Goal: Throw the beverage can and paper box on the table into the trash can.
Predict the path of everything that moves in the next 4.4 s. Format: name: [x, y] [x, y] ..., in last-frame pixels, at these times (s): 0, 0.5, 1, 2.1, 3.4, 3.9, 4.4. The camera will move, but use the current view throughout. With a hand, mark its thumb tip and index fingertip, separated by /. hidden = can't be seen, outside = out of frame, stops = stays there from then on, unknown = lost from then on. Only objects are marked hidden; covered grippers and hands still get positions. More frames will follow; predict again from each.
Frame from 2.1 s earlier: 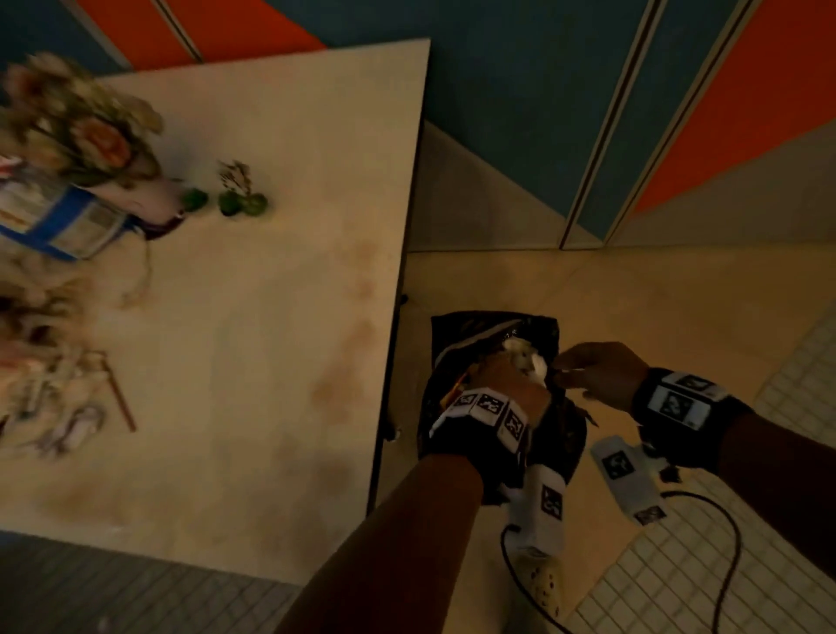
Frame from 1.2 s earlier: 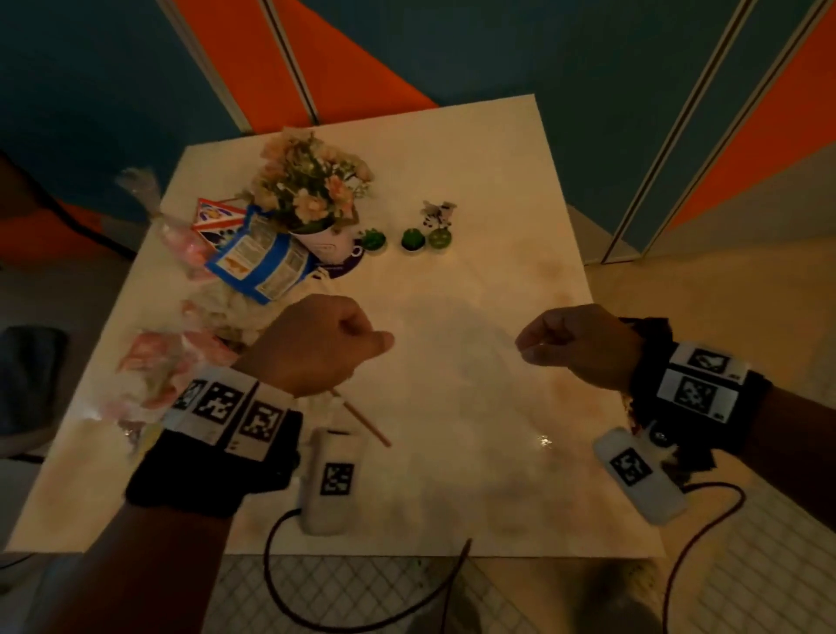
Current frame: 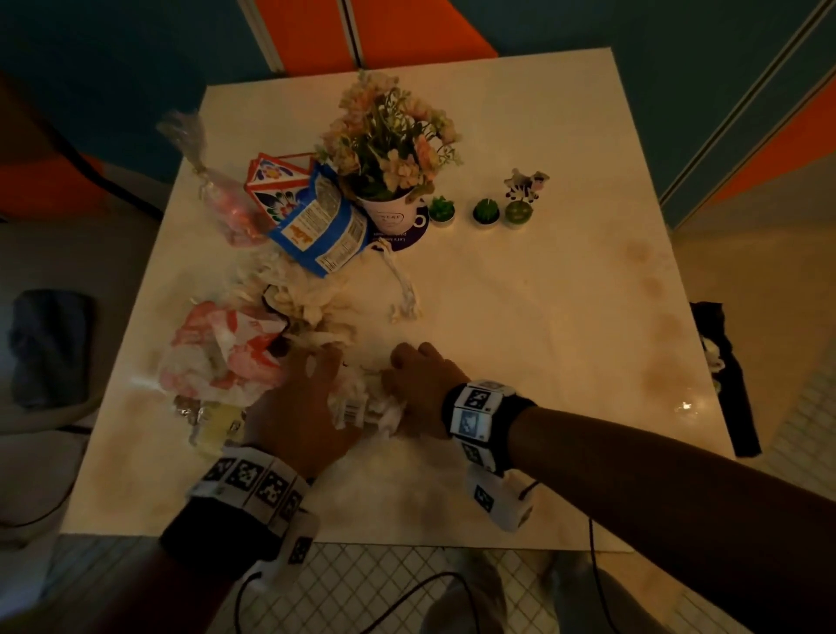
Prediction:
red and white plastic bag: [222, 350] [233, 355] [250, 348] [348, 367] [460, 330] [471, 339] [471, 339]
white barcode package with crumpled tissue: [355, 405] hidden hidden [414, 263] [503, 221] [428, 173] outside
twisted white tissue strip: [402, 285] [402, 285] [410, 291] [516, 311] [581, 337] [653, 327] outside
left hand: [373, 424]/[341, 345] [367, 421]/[367, 379] [356, 395]/[368, 388] [390, 252]/[382, 262] [493, 235]/[493, 209] [424, 197]/[440, 177] [805, 132]/[820, 136]
right hand: [395, 429]/[383, 386] [479, 368]/[474, 360] [418, 319]/[421, 299] [511, 289]/[513, 297] [598, 308]/[579, 294] [669, 300]/[661, 306] outside

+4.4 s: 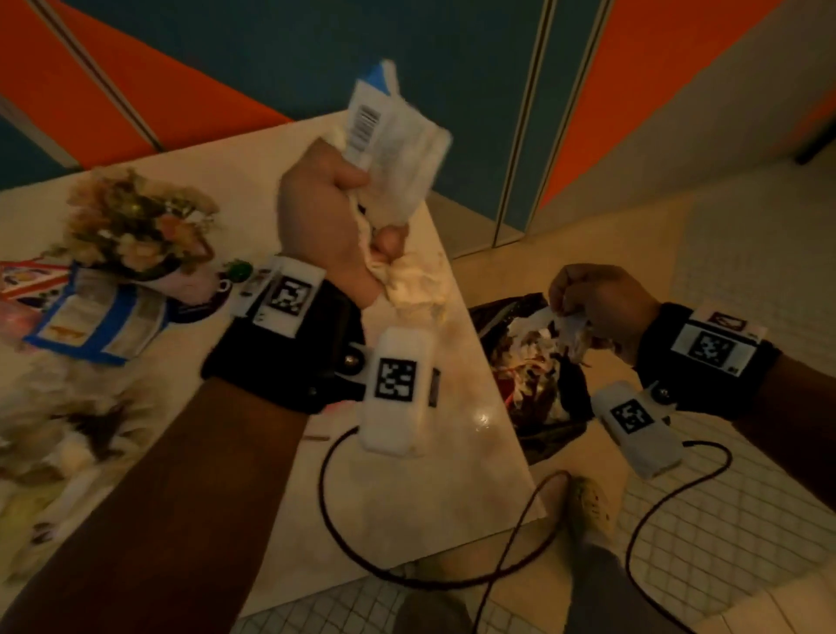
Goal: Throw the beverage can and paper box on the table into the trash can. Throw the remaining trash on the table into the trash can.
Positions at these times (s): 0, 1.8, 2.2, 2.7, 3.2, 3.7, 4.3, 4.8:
red and white plastic bag: [285, 388] [285, 388] [285, 388] [285, 388] [285, 388] [260, 397] [321, 372] [332, 382]
crumpled white paper: [229, 511] [229, 511] [229, 511] [229, 511] [229, 511] [229, 511] [228, 468] [218, 438]
small brownish paper scrap: hidden hidden hidden hidden hidden [183, 453] [237, 437] [275, 434]

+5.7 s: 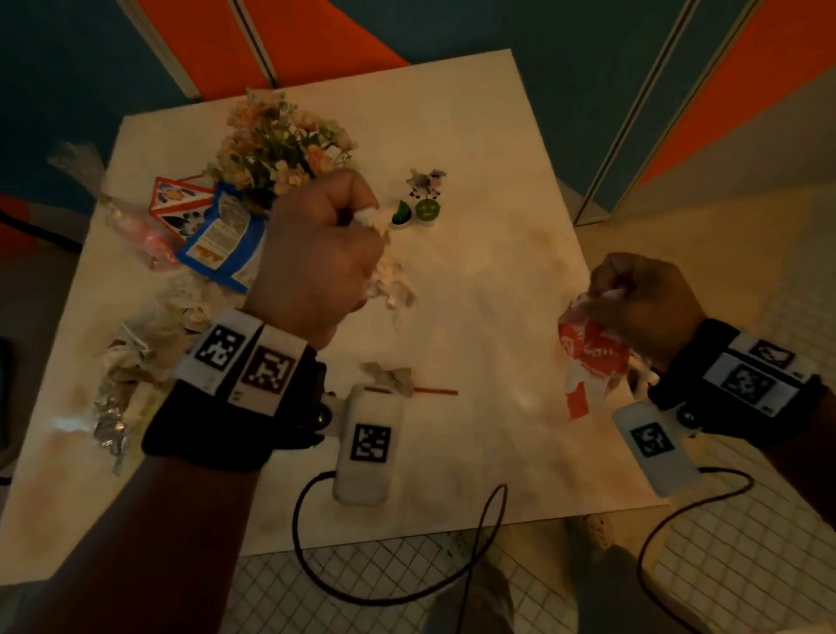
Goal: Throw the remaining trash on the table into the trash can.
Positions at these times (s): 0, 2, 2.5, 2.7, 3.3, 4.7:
red and white plastic bag: [590, 346] [629, 330] stops
thin red stick: [425, 390] [425, 390] [425, 390] [425, 390] [425, 390] [345, 314]
left hand: [366, 255]/[367, 235] [646, 361]/[619, 354] [717, 244]/[730, 235] [712, 232]/[720, 224] [247, 341]/[248, 339] [206, 366]/[201, 365]
right hand: [571, 309]/[604, 304] [637, 313]/[620, 296] [741, 273]/[727, 260] [735, 293]/[719, 277] [431, 396]/[391, 355] [361, 319]/[346, 325]

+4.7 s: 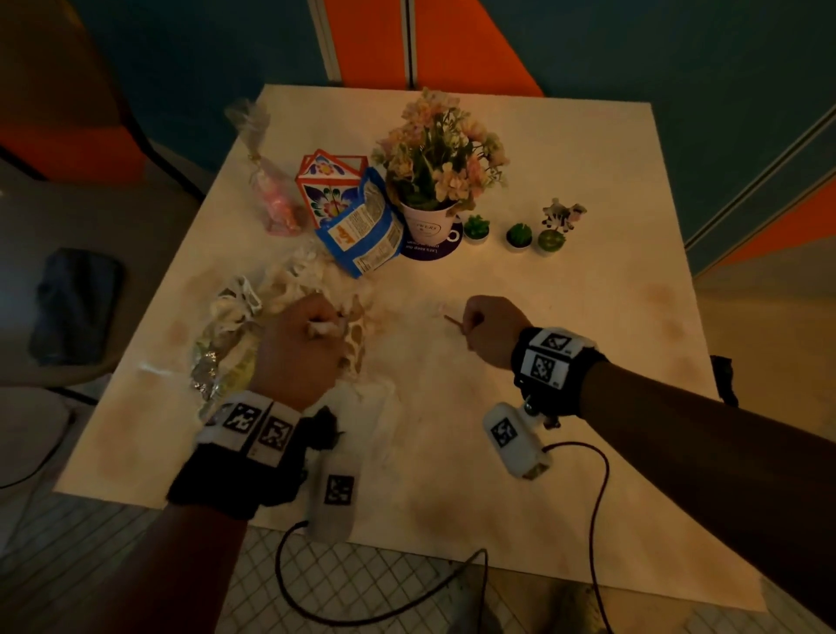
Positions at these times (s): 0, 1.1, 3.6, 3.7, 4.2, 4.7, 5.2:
paisley patterned paper: [347, 335] [311, 316] hidden hidden hidden [717, 470] [717, 470]
long crumpled white tissue: [372, 408] [377, 384] [696, 395] [690, 397] [697, 391] [795, 389] hidden
left hand: [337, 340]/[338, 338] [269, 320]/[273, 308] [712, 459]/[690, 449] [709, 461]/[681, 443] [731, 461]/[703, 437] [813, 428]/[786, 423] outside
right hand: [476, 332]/[466, 334] [389, 349]/[386, 341] [708, 395]/[698, 391] [703, 397]/[691, 391] [705, 393]/[694, 370] outside/[831, 378] outside

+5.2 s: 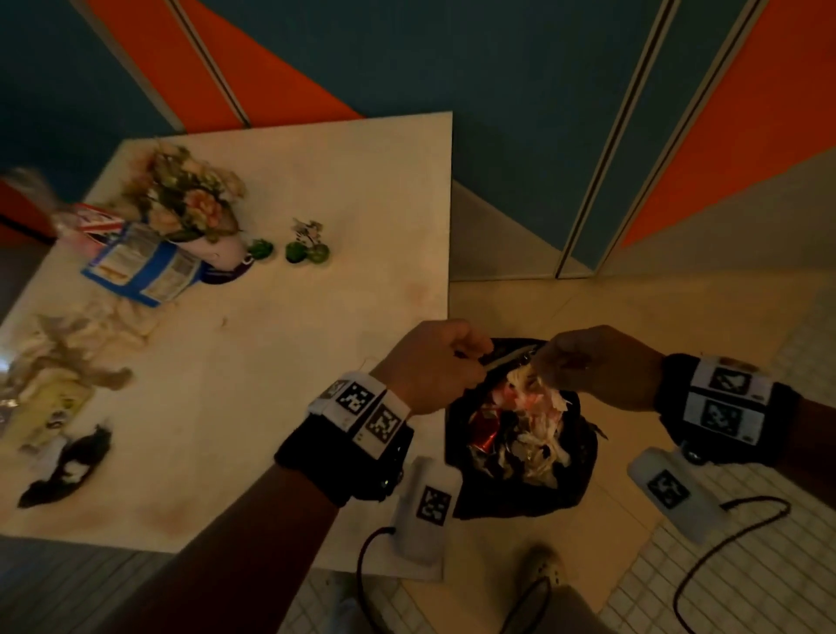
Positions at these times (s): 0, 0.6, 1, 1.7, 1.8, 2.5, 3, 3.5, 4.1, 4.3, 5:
yellow wrapper: [47, 412] [47, 412] [47, 412] [47, 412] [44, 410] [67, 398] [6, 411] [37, 420] [57, 416] [32, 415] outside
black wrapper: [68, 468] [68, 468] [68, 468] [68, 468] [68, 468] [64, 472] [67, 387] [85, 408] [126, 370] [181, 323] [129, 379]
small white sachet: [47, 457] [47, 457] [47, 457] [47, 457] [49, 457] [63, 452] [49, 407] [72, 423] [99, 442] stops
twisted brown paper strip: [91, 373] [91, 373] [91, 373] [91, 373] [91, 373] [91, 373] [91, 373] [78, 378] [61, 385] [32, 386] outside
left hand: [482, 368]/[495, 350] [169, 337]/[183, 320] [53, 351]/[61, 333] outside [27, 426]/[5, 395] [56, 420]/[53, 404] outside [9, 441]/[29, 376] [37, 421]/[40, 404] [5, 425]/[13, 398] outside
right hand: [545, 376]/[534, 369] [303, 366]/[300, 354] [175, 379]/[186, 368] [39, 501]/[20, 470] [46, 498]/[31, 472] [69, 456]/[86, 451] [63, 387]/[75, 360] [83, 411]/[91, 396] [134, 384]/[123, 369] [182, 335]/[183, 316] [128, 397]/[141, 383]

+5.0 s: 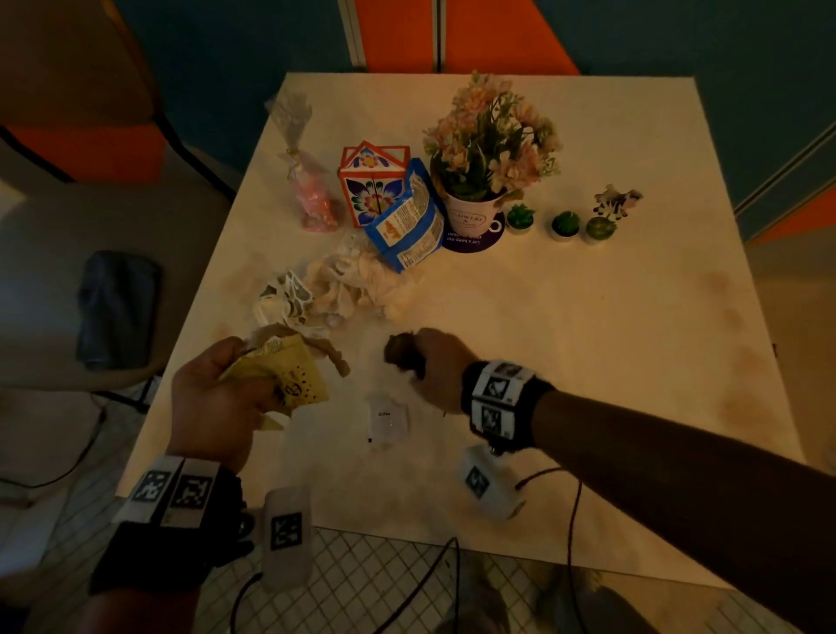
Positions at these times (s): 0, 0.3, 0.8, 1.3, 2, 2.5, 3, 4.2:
yellow wrapper: [285, 371] [288, 375] [299, 378] [443, 282] [406, 324] [373, 352] [415, 336] [763, 428]
black wrapper: [402, 352] [361, 415] [383, 384] [748, 345] [470, 390] [436, 420] [575, 342] outside
small white sachet: [387, 420] [386, 417] [386, 413] [705, 361] hidden hidden hidden hidden
twisted brown paper strip: [320, 346] [325, 351] [337, 356] [506, 275] [440, 287] [405, 317] [412, 278] hidden
left hand: [275, 395]/[279, 367] [277, 403]/[283, 375] [289, 410]/[296, 376] [428, 317]/[462, 251] [404, 357]/[406, 294] [368, 384]/[381, 313] [394, 366]/[429, 302] [782, 445]/[737, 430]
right hand: [411, 373]/[409, 356] [388, 434]/[371, 399] [387, 400]/[387, 406] [701, 377]/[716, 371] [472, 423]/[459, 418] [456, 435]/[428, 402] [542, 371]/[542, 370] [819, 436]/outside

